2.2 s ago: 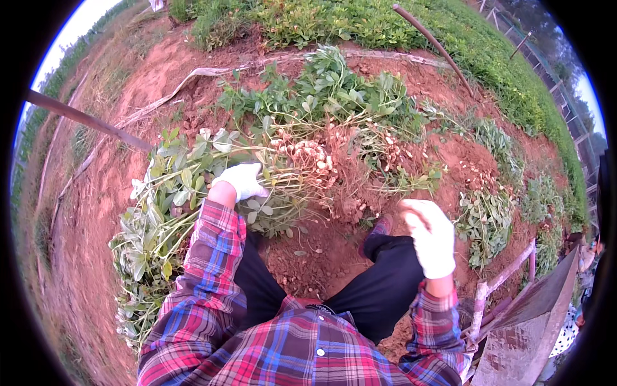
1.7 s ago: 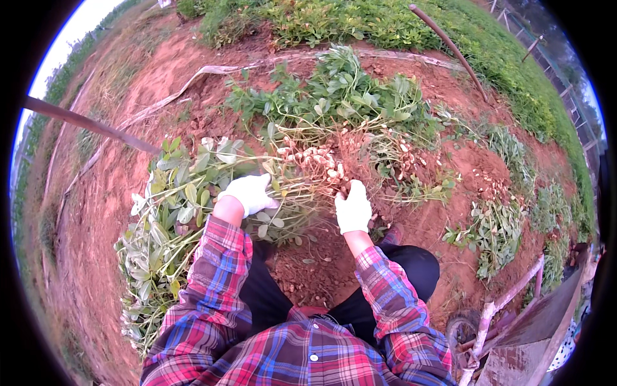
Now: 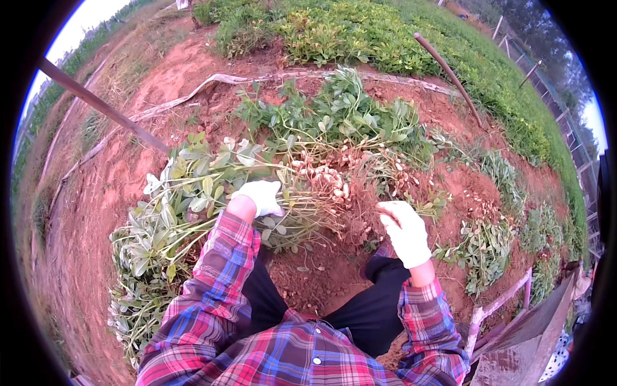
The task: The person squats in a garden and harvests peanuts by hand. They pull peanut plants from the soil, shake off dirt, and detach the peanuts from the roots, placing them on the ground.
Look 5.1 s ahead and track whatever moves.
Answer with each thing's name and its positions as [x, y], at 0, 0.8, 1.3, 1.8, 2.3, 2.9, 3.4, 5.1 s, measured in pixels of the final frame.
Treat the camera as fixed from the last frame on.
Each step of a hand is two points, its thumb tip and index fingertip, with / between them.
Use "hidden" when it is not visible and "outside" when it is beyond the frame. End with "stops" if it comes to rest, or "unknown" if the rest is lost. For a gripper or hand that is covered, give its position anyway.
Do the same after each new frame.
right hand: [382, 217]/[381, 205] [345, 207]/[351, 195] [412, 211]/[415, 203] [562, 321]/[570, 316] [347, 201]/[340, 193] [357, 198]/[356, 192] unknown

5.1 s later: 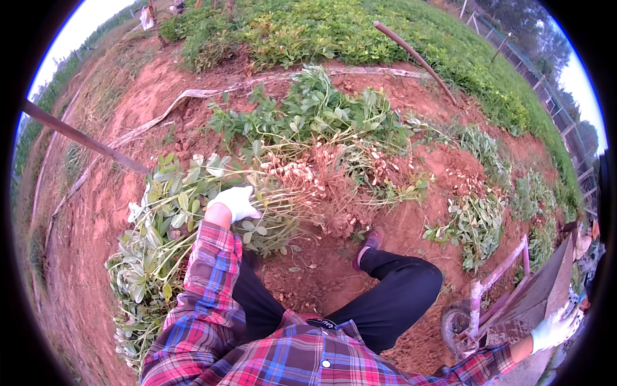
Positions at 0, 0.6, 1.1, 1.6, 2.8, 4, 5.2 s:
uprooted peanut plant with pods: [262, 200] [261, 200] [263, 199] [262, 200] [261, 190] [228, 226] [248, 233]
left hand: [259, 216]/[249, 193] [261, 218]/[250, 198] [260, 217]/[251, 198] [259, 217]/[250, 196] [264, 226]/[263, 200] [218, 189]/[215, 185] [230, 203]/[232, 209]
right hand: [567, 299]/[577, 296] [315, 194]/[326, 188] [319, 191]/[324, 186] [452, 220]/[458, 211] [303, 199]/[295, 195] [257, 237]/[255, 237] [321, 253]/[320, 235]

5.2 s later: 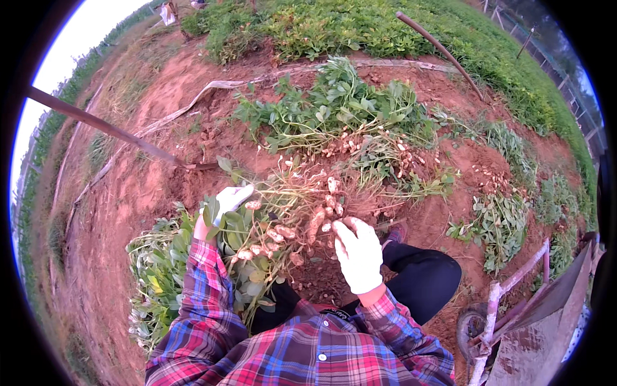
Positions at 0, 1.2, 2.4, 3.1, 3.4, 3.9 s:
right hand: [338, 243]/[338, 225] [334, 246]/[344, 237] [337, 255]/[336, 248] [332, 266]/[329, 260] [326, 271]/[325, 267] [331, 273]/[333, 267]

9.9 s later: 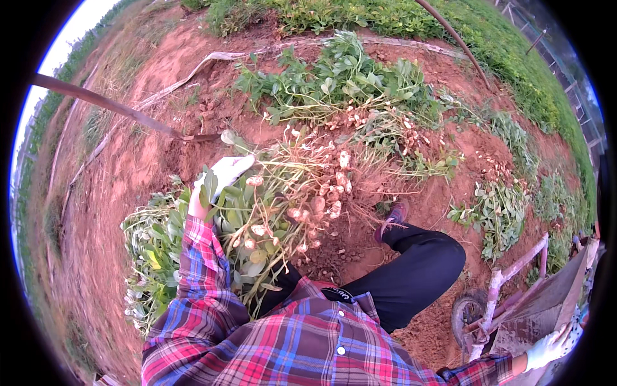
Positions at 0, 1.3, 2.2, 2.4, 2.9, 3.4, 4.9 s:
right hand: [564, 328]/[572, 324] [320, 259]/[319, 253] [318, 257]/[315, 248] [318, 260]/[311, 252] [424, 275]/[425, 255] [557, 302]/[565, 292] unknown

